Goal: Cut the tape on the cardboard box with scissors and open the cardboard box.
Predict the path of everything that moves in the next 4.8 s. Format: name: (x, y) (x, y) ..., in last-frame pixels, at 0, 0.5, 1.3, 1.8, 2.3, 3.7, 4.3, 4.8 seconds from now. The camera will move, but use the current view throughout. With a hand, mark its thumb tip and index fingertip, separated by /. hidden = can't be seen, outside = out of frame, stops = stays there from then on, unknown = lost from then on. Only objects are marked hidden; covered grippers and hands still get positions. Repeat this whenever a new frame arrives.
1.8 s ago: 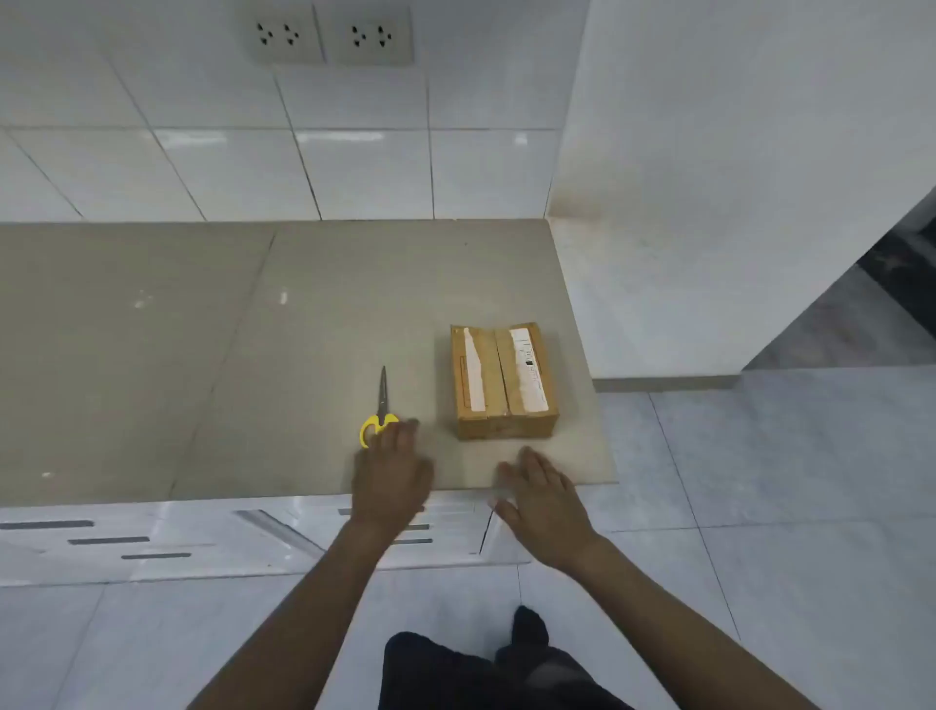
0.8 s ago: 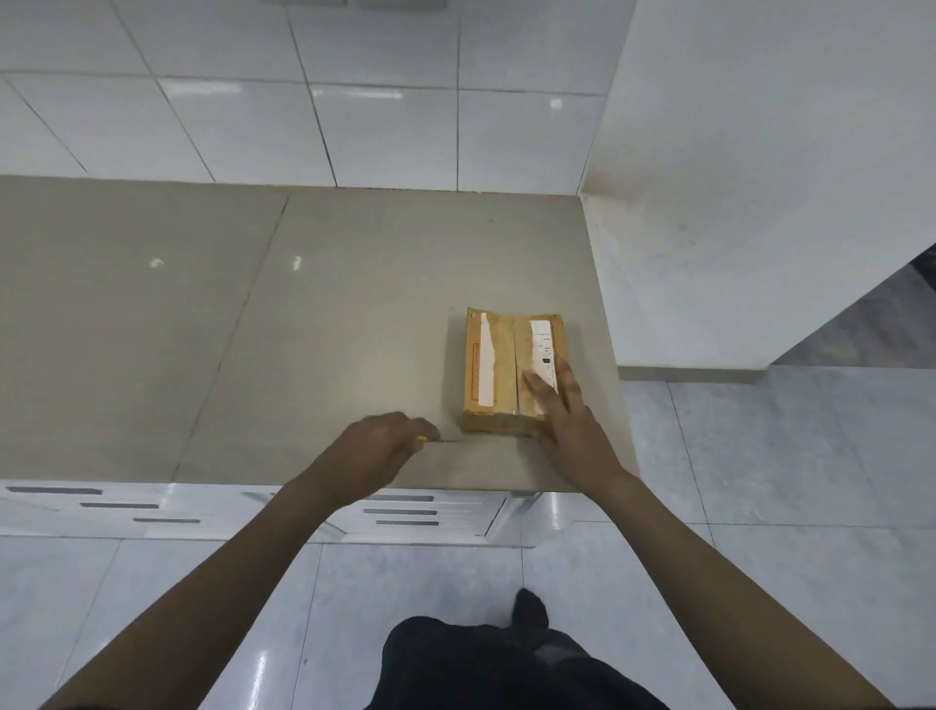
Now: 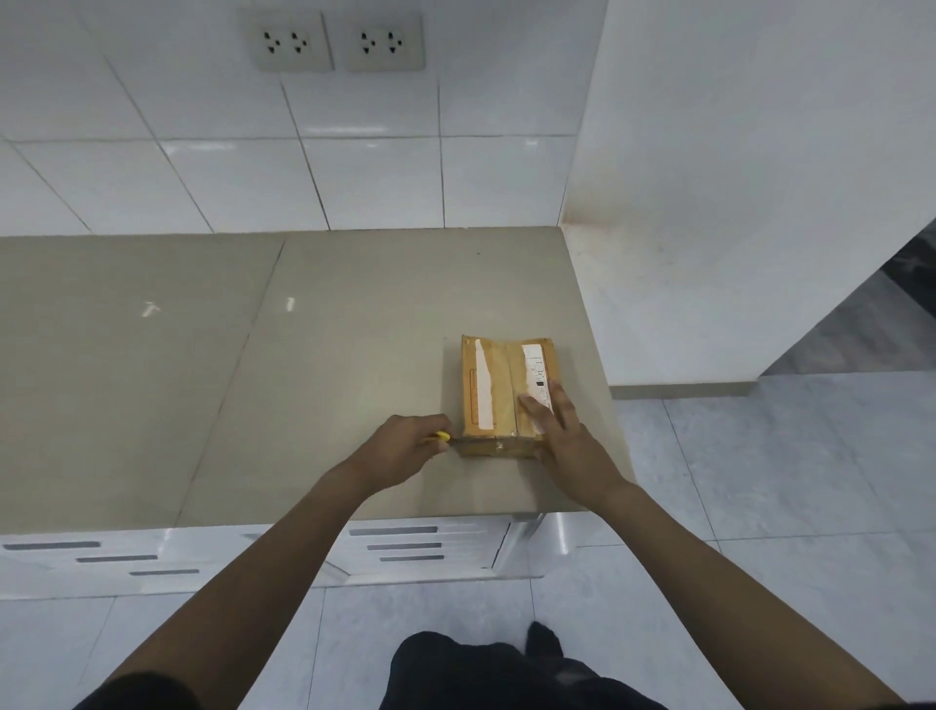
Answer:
yellow-handled scissors: (449, 438) (439, 425) (398, 438) stops
brown cardboard box: (509, 395) (502, 399) (493, 415) (501, 420) (502, 419) (517, 406) (499, 414) (497, 415)
clear tape strip: (510, 389) (510, 389) (494, 409) (630, 343) hidden hidden hidden hidden
left hand: (443, 440)/(451, 439) (425, 436)/(434, 429) (444, 419)/(443, 389) (511, 442)/(469, 388) (510, 442)/(469, 387) (510, 440)/(441, 368) (429, 432)/(396, 380) (496, 470)/(426, 373)
right hand: (543, 446)/(525, 393) (532, 450)/(523, 398) (497, 412)/(503, 421) (645, 338)/(646, 343) (626, 404)/(615, 389) (592, 416)/(607, 398) (545, 376)/(546, 406) (524, 430)/(524, 448)

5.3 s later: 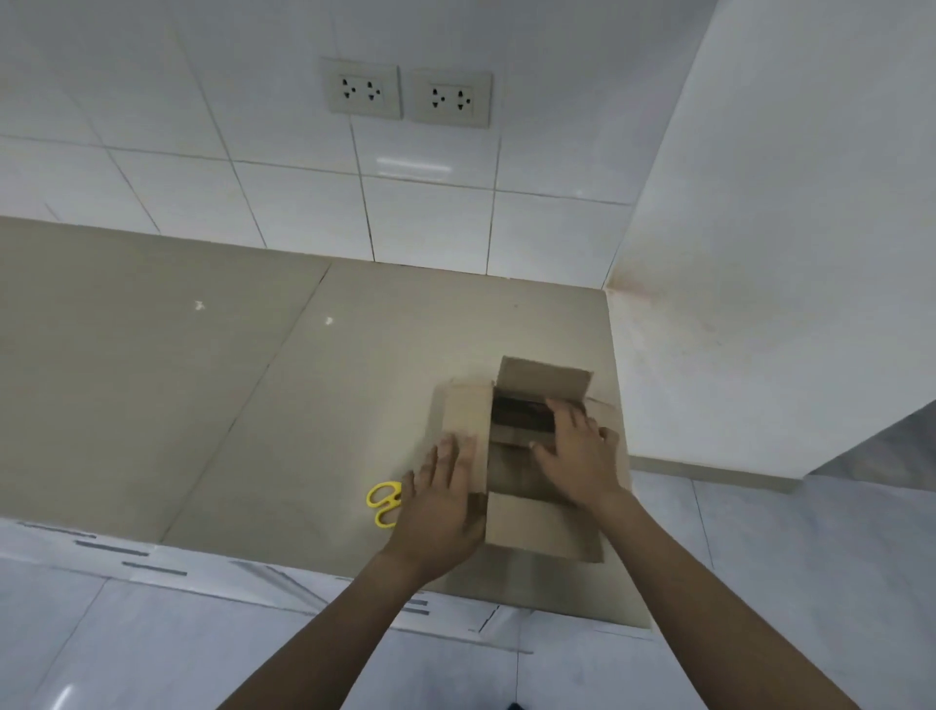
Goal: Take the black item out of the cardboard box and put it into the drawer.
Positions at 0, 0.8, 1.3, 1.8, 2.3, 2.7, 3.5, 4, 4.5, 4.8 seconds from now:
black rectangular item: (524, 413) (525, 409) (526, 419) (511, 427) (408, 536) (410, 532) (395, 564) (404, 635) (394, 616) hidden
white drawer: (379, 594) (379, 594) (379, 594) (379, 594) (379, 594) (371, 585) (360, 632) (350, 651) (353, 627) (375, 596)
left hand: (481, 505)/(468, 436) (510, 505)/(505, 450) (520, 504)/(491, 441) (478, 504)/(455, 447) (326, 598)/(337, 594) (354, 581)/(389, 585) (318, 673)/(369, 680) outside (321, 667)/(354, 660) (342, 588)/(376, 589)
right hand: (533, 441)/(547, 401) (540, 423)/(549, 396) (539, 445)/(557, 409) (521, 457)/(540, 432) (433, 552)/(446, 530) (427, 546)/(445, 524) (409, 584)/(429, 558) (413, 664)/(426, 626) (404, 641)/(412, 623) (399, 657)/(408, 620)

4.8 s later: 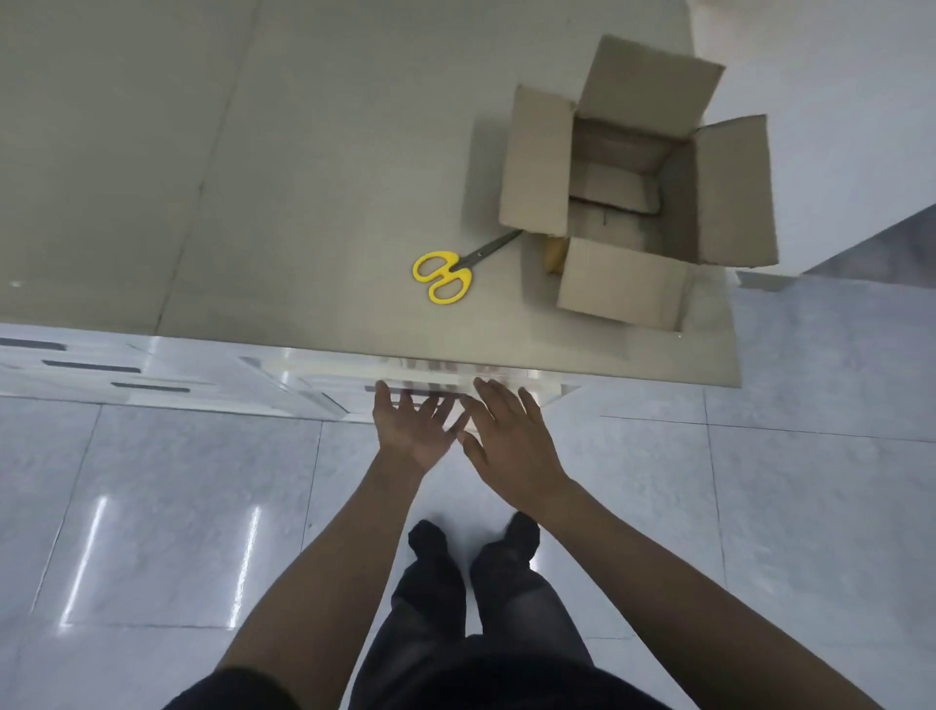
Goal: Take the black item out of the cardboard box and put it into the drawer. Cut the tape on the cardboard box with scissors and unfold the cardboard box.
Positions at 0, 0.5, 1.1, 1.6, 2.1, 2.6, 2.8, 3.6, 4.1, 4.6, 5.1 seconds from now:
yellow-handled scissors: (464, 265) (464, 265) (476, 267) (488, 253) (523, 142) (538, 123) (555, 128) (563, 164) (480, 297) (471, 302) (471, 302)
brown cardboard box: (632, 193) (632, 193) (639, 178) (625, 174) (620, 151) (629, 191) (628, 197) (612, 192) (612, 180) (622, 170) (618, 179)
clear tape strip: hidden hidden hidden hidden (632, 184) (674, 203) (675, 211) (654, 197) (654, 197) (654, 197) (654, 184)
left hand: (388, 378)/(419, 380) (447, 372)/(480, 402) (446, 316)/(457, 292) (429, 303)/(450, 285) (462, 187)/(524, 109) (453, 139)/(557, 91) (462, 144)/(570, 97) (487, 199)/(572, 130) (480, 326)/(465, 278) (595, 158)/(665, 79) (575, 170)/(637, 23)
right hand: (467, 434)/(469, 401) (539, 368)/(540, 351) (642, 279)/(656, 236) (666, 221)/(666, 221) (692, 68)/(654, 85) (740, 16)/(695, 45) (674, 222)/(681, 109) (654, 186)/(679, 91) (663, 159)/(668, 92) (715, 120)/(711, 122) (687, 140)/(699, 137)

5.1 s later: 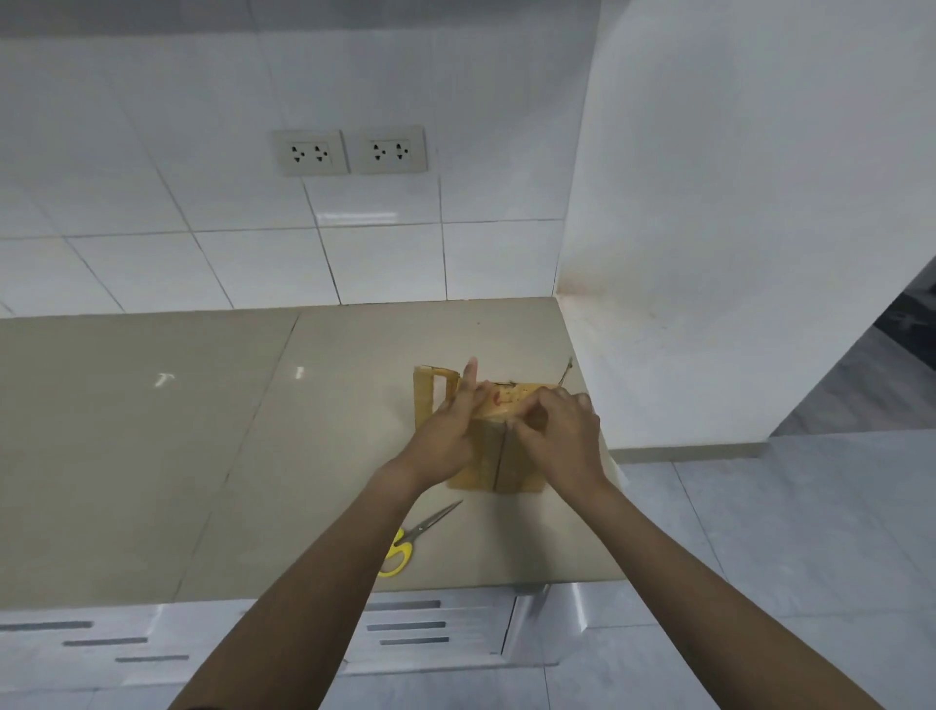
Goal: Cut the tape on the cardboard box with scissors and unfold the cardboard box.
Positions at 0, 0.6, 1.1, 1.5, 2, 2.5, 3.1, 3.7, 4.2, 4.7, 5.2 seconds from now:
brown cardboard box: (497, 435) (503, 433) (494, 431) (419, 417) (403, 428) (411, 424) (421, 427) (462, 426) (472, 408) (483, 408) (494, 408)
clear tape strip: (502, 445) (499, 481) (514, 512) (496, 464) (578, 457) (669, 529) hidden hidden hidden hidden hidden
left hand: (455, 443)/(470, 366) (514, 429)/(494, 371) (499, 421)/(485, 383) (386, 419)/(370, 425) (367, 435)/(354, 446) (375, 435)/(358, 445) (387, 441)/(377, 445) (421, 437)/(409, 436) (481, 430)/(409, 394) (490, 420)/(391, 383) (479, 452)/(421, 393)
right hand: (514, 418)/(520, 416) (512, 475)/(513, 473) (535, 520)/(524, 511) (531, 484)/(520, 478) (598, 463)/(601, 470) (659, 522)/(673, 523) (589, 532)/(665, 485) (504, 421)/(518, 380) (472, 421)/(537, 353) (496, 424)/(537, 343) (556, 410)/(576, 347)

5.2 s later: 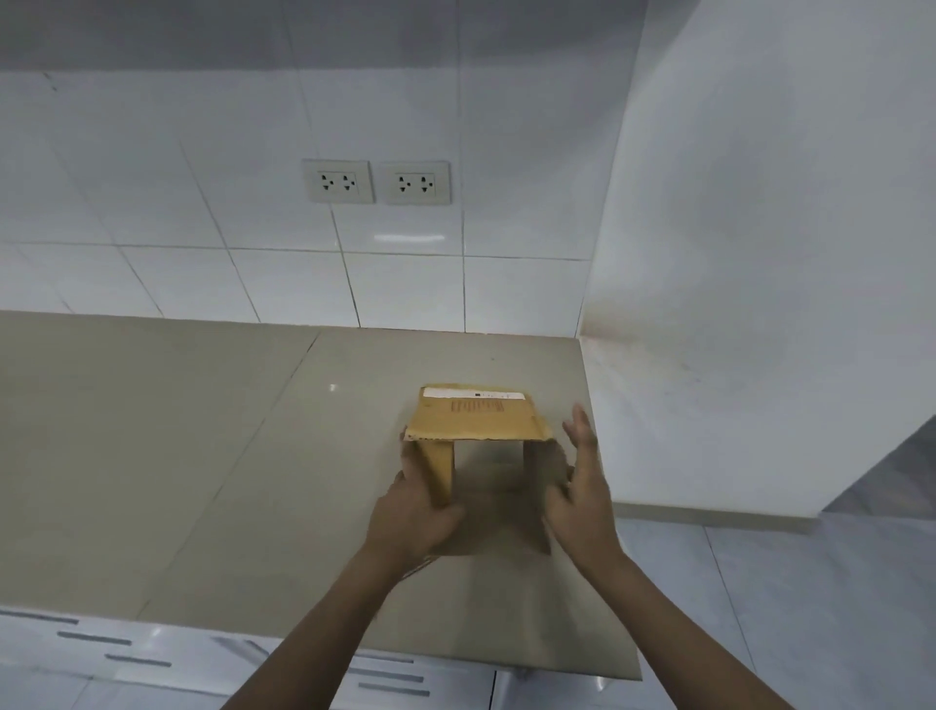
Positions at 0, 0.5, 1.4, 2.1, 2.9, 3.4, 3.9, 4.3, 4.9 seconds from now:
brown cardboard box: (480, 461) (467, 450) (444, 511) (436, 513) (542, 541) (787, 600) (850, 572) (795, 541) (696, 552)
left hand: (458, 507)/(408, 434) (364, 502)/(403, 452) (443, 539)/(436, 472) (364, 471)/(351, 482) (444, 481)/(440, 476) (652, 524)/(646, 510) (745, 505)/(746, 499) (717, 493)/(717, 497) (655, 533)/(657, 536)
right hand: (547, 471)/(574, 405) (550, 485)/(540, 441) (471, 515)/(489, 469) (502, 493)/(541, 469) (638, 536)/(654, 503) (917, 606)/(923, 570) outside (860, 532)/(852, 529) (730, 543)/(727, 540)

